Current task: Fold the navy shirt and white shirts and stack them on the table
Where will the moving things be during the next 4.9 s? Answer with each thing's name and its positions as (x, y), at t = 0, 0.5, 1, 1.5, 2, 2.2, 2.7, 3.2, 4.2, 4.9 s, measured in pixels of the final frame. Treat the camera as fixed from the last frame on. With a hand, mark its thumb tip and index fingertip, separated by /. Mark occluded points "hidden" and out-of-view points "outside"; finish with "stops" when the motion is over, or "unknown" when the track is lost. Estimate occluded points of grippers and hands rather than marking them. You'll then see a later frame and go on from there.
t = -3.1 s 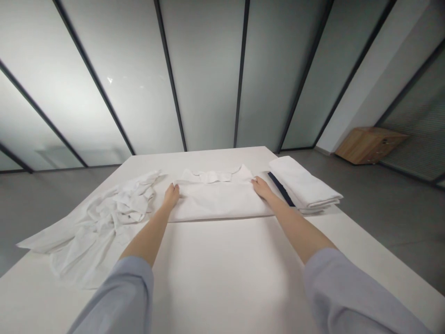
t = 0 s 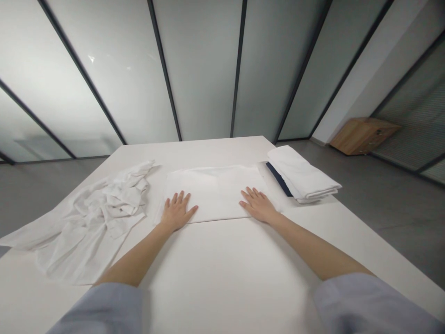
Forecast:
white shirt: (217, 193) (217, 193) (217, 193) (217, 193) (214, 200) (214, 199) (215, 201) (217, 198) (223, 202) (216, 193)
left hand: (196, 208)/(189, 195) (199, 194)/(198, 184) (208, 180)/(204, 173) (186, 183)/(178, 176) (183, 190)/(174, 183) (183, 190)/(174, 183) (189, 193)/(192, 183) (197, 199)/(191, 196) (207, 182)/(201, 179) (192, 160)/(191, 149)
right hand: (240, 203)/(241, 192) (234, 185)/(235, 180) (217, 179)/(219, 173) (244, 175)/(249, 170) (245, 179)/(248, 172) (245, 177)/(246, 172) (214, 206)/(211, 198) (232, 199)/(229, 201) unknown

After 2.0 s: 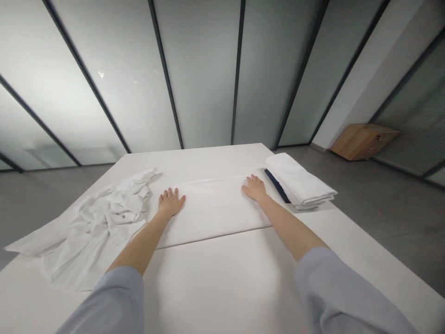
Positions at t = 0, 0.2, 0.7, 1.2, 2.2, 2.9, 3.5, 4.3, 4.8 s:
white shirt: (214, 207) (214, 206) (214, 208) (217, 205) (223, 209) (215, 200) (214, 171) (215, 209) (213, 204)
left hand: (184, 197)/(175, 190) (183, 197)/(175, 190) (190, 199)/(193, 190) (198, 206)/(191, 202) (207, 189)/(202, 186) (192, 168)/(192, 158) (186, 183)/(185, 172) (192, 201)/(186, 191) (189, 191)/(189, 187)
right hand: (244, 186)/(247, 179) (244, 184)/(246, 179) (213, 213)/(211, 205) (231, 205)/(229, 208) unknown

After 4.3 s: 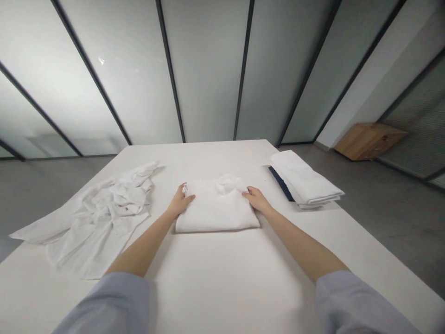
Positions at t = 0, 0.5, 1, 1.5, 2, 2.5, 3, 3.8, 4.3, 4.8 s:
white shirt: (218, 205) (216, 200) stops
left hand: (195, 196)/(189, 186) (192, 186)/(192, 181) (191, 187)/(189, 184) (212, 192)/(207, 182) (208, 194)/(200, 184) (213, 197)/(207, 187) (203, 202)/(198, 192) (210, 214)/(204, 210) (217, 222)/(213, 210) (217, 220)/(217, 212)
right hand: (242, 194)/(242, 195) (240, 183)/(239, 186) (238, 183)/(238, 186) (222, 190)/(222, 182) (226, 191)/(228, 182) (221, 195)/(220, 188) (231, 199)/(232, 189) (239, 200)/(237, 202) (234, 208)/(234, 206) (223, 219)/(222, 210)

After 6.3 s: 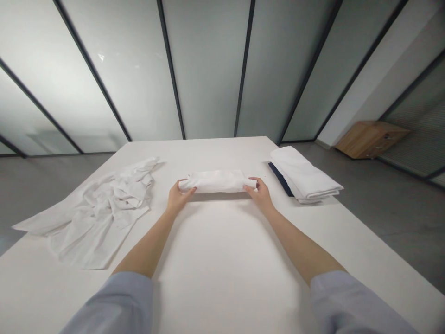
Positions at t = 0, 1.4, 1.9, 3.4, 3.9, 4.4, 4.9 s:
white shirt: (218, 182) (215, 187) (215, 191) (216, 191) (216, 192) (217, 194) (237, 200)
left hand: (195, 190)/(189, 182) (190, 184)/(189, 195) (189, 187)/(184, 185) (208, 190)/(203, 180) (200, 185)/(189, 173) (190, 185)/(182, 177) (188, 184)/(181, 178)
right hand: (244, 187)/(247, 182) (241, 185)/(238, 186) (240, 187)/(242, 188) (225, 188)/(228, 183) (225, 192)/(233, 187) (227, 197)/(233, 191) (252, 201)/(247, 198)

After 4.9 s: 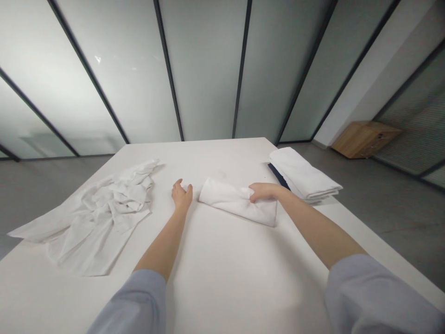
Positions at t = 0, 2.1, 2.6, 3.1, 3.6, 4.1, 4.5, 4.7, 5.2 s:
white shirt: (238, 201) (306, 168) stops
left hand: (189, 186)/(182, 180) (191, 187)/(185, 181) (197, 192)/(196, 188) (198, 194)/(198, 190) stops
right hand: (253, 202)/(248, 200) (319, 160)/(325, 157) (239, 190)/(238, 183) (239, 194)/(237, 188) stops

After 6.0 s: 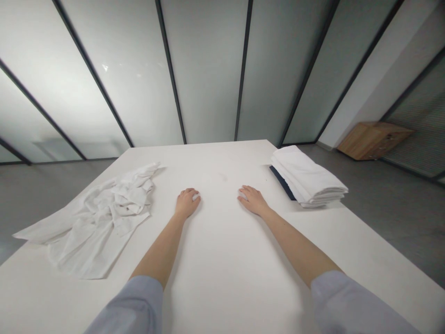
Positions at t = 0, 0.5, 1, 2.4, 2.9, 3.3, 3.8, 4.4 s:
white shirt: (104, 216) (104, 216) (104, 216) (187, 165) (217, 191) (214, 192) (205, 198) (222, 205)
left hand: (198, 197)/(199, 193) (198, 197)/(198, 193) (195, 196)/(195, 192) (209, 149)/(209, 144) (207, 201)/(204, 193) (209, 200)/(199, 191) (226, 201)/(211, 196) (217, 200)/(209, 188)

